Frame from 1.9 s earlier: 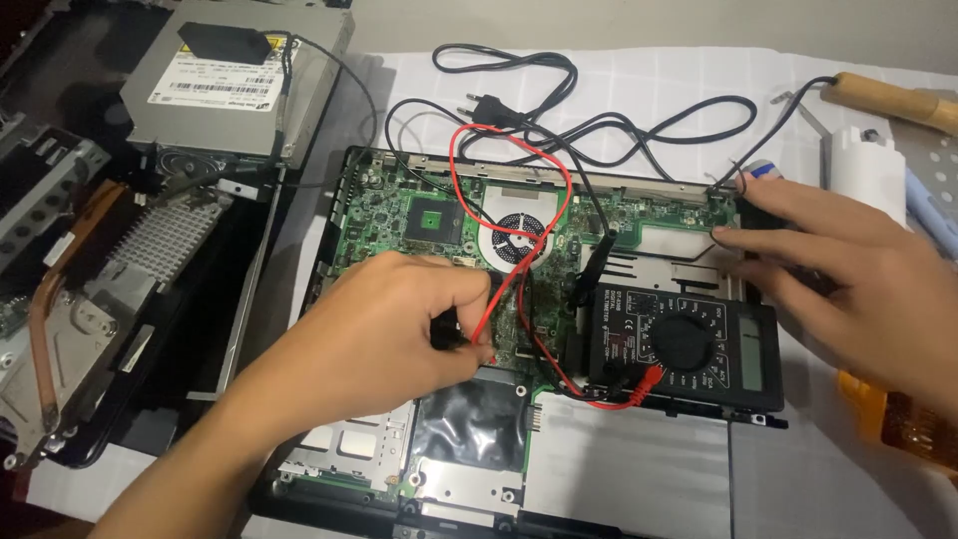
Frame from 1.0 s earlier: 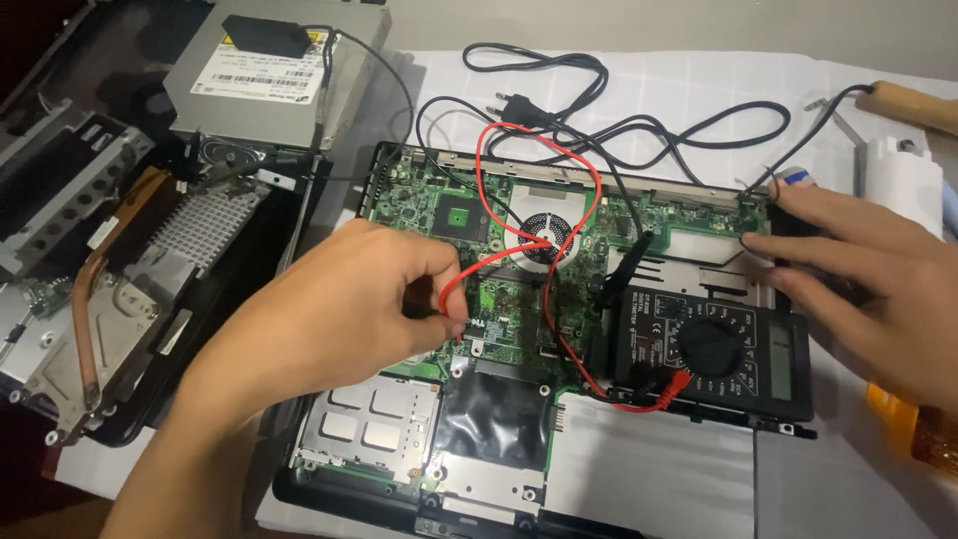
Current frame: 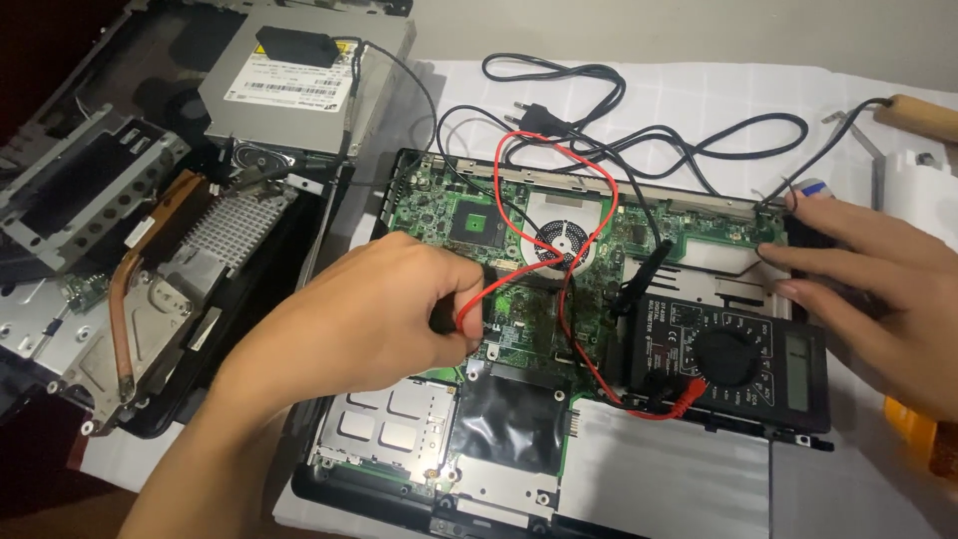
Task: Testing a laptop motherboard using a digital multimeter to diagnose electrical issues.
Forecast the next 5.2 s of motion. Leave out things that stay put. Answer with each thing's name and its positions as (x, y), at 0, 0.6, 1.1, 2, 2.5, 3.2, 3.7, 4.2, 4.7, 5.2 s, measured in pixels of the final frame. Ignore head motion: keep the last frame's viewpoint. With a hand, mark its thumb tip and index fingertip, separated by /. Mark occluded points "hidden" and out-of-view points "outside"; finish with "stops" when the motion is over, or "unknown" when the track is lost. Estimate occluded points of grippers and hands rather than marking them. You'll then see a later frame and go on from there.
red multimeter test probe with lead: (460, 320) (467, 336) (475, 293) (480, 258) (473, 279) (481, 295) (479, 313) (483, 302) (441, 256) (426, 274)
left hand: (446, 344)/(444, 352) (456, 354)/(454, 369) (471, 313)/(490, 296) (483, 268)/(505, 244) (467, 289)/(483, 283) (478, 298)/(481, 288) (452, 313)/(472, 303) (466, 303)/(475, 306) (437, 278)/(436, 267) (441, 291)/(419, 282)

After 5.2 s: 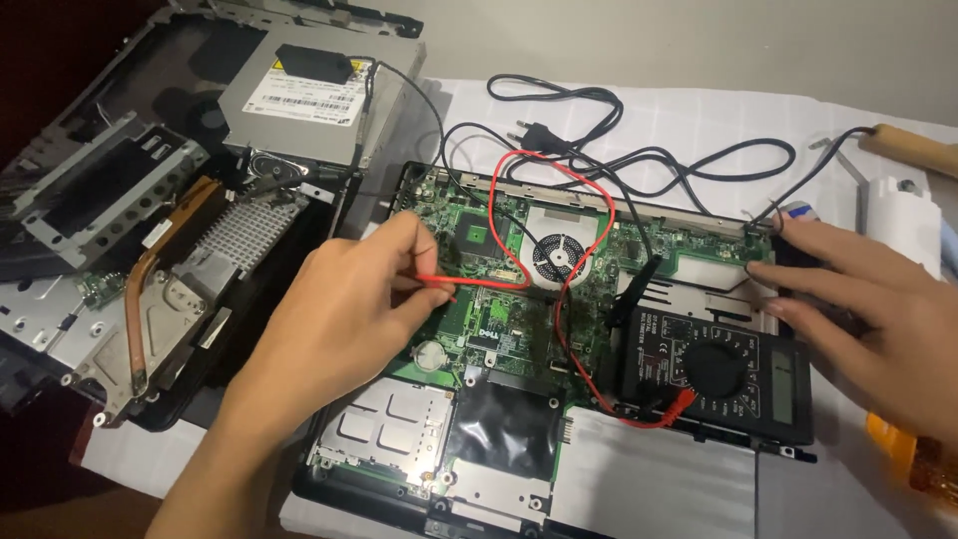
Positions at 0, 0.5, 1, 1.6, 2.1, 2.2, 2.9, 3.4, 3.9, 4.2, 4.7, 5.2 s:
red multimeter test probe with lead: (427, 280) (428, 287) (428, 287) (438, 291) stops
left hand: (441, 297)/(420, 287) (428, 300)/(421, 287) (432, 296)/(421, 292) (428, 291)/(431, 283) (422, 293)/(426, 287) (426, 291)/(428, 283) (429, 293)/(429, 288) (433, 295)/(433, 289) (429, 299)/(429, 293) stops

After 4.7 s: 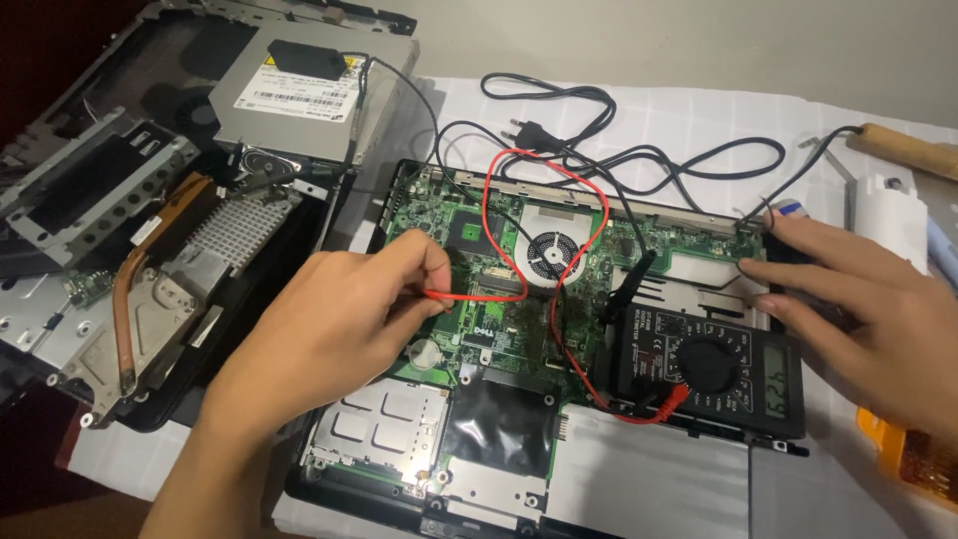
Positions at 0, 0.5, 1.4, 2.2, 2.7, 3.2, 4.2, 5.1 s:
red multimeter test probe with lead: (433, 295) (434, 295) (432, 297) (432, 298) (425, 296) (423, 296) (425, 294) (426, 318)
left hand: (425, 304)/(427, 294) (425, 304)/(428, 295) (431, 309)/(429, 301) (430, 309)/(431, 298) (425, 313)/(425, 301) (419, 311)/(423, 305) (419, 313)/(425, 305) (421, 331)/(433, 318)

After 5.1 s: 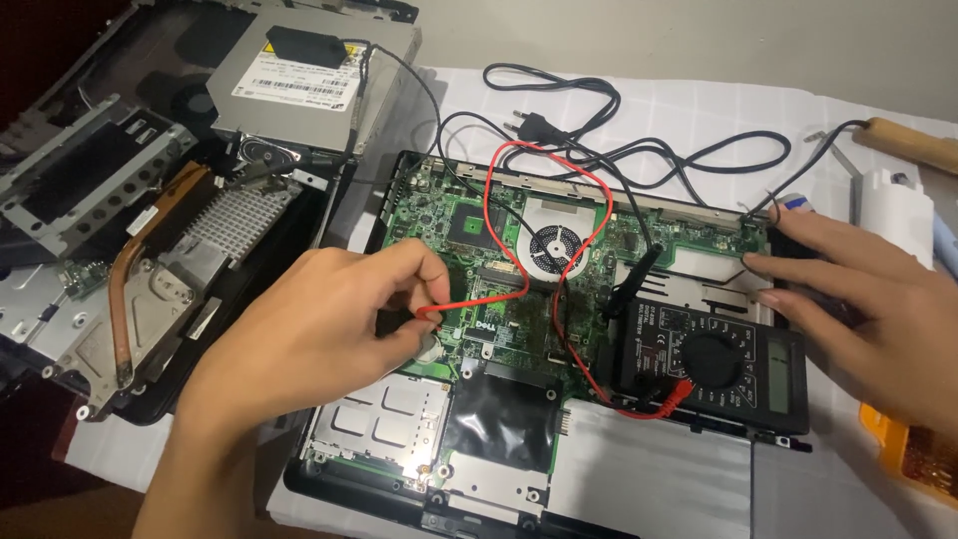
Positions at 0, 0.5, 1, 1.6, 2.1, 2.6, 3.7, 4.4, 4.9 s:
red multimeter test probe with lead: (427, 311) (423, 316) (425, 311) (389, 304) (387, 312) (386, 313) (387, 312) (399, 335) (431, 346)
left hand: (421, 325)/(433, 311) (423, 327)/(432, 313) (423, 324)/(430, 316) (396, 331)/(389, 304) (396, 323)/(385, 315) (395, 323)/(384, 317) (394, 321)/(383, 318) (419, 355)/(406, 344) (428, 355)/(426, 343)

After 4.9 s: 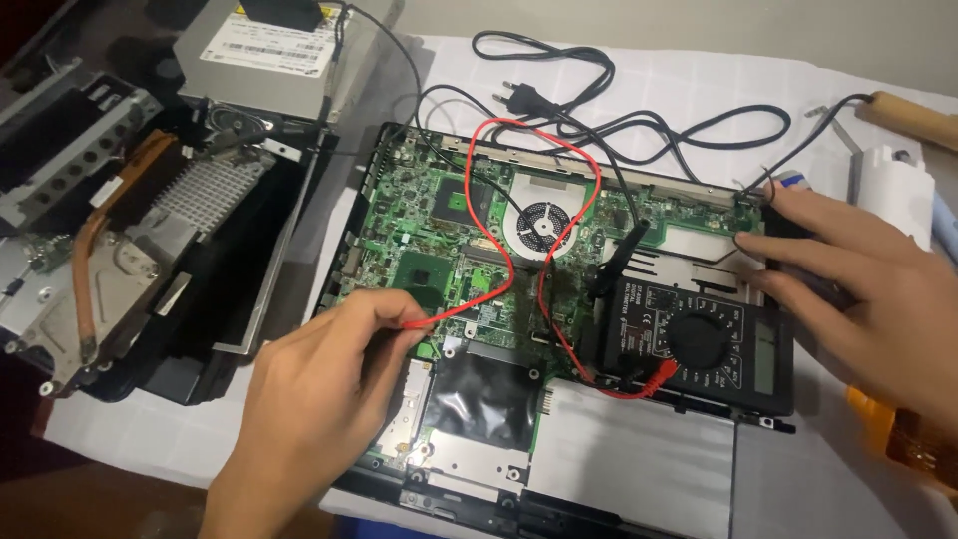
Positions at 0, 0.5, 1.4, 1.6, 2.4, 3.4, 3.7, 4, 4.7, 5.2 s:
red multimeter test probe with lead: (413, 325) (416, 333) (410, 307) (414, 316) (414, 318) (421, 333) (420, 335) (421, 335) (364, 296) (325, 289)
left hand: (410, 334)/(408, 322) (412, 335)/(413, 322) (418, 330)/(416, 317) (415, 334)/(413, 323) (417, 333)/(418, 326) (418, 347)/(427, 348) (420, 351)/(429, 351) (419, 351)/(425, 352) (388, 320)/(383, 307) (334, 299)/(326, 290)

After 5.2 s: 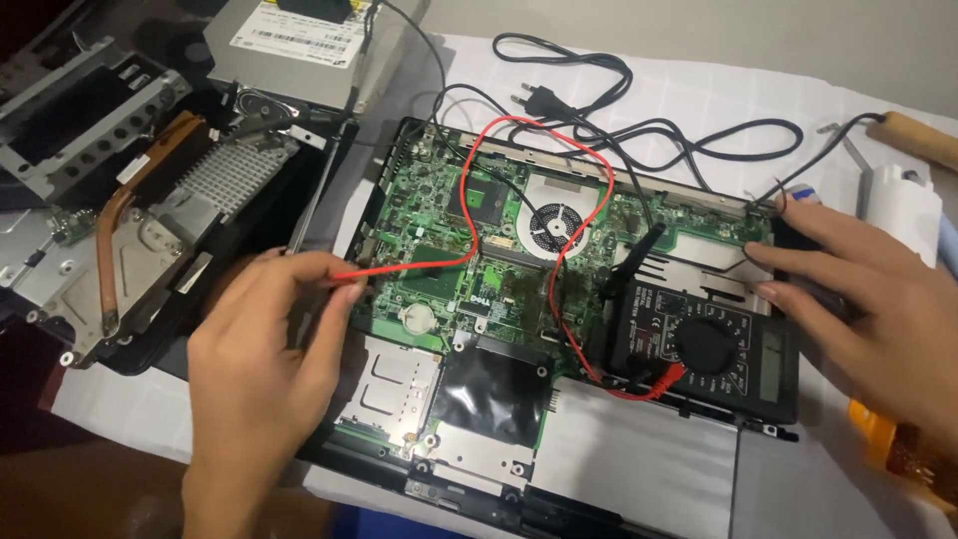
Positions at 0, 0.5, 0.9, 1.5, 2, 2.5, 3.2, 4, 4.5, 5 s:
red multimeter test probe with lead: (341, 275) (356, 291) (356, 292) (357, 296) (362, 295) (365, 298) (378, 314) (375, 307) (361, 246) (363, 263)
left hand: (350, 286)/(342, 276) (361, 292)/(352, 289) (358, 293)/(352, 291) (342, 290)/(358, 288) (342, 287)/(362, 288) (350, 283)/(367, 287) (348, 289)/(376, 300) (355, 295)/(376, 298) (362, 249)/(362, 248) (351, 271)/(363, 262)

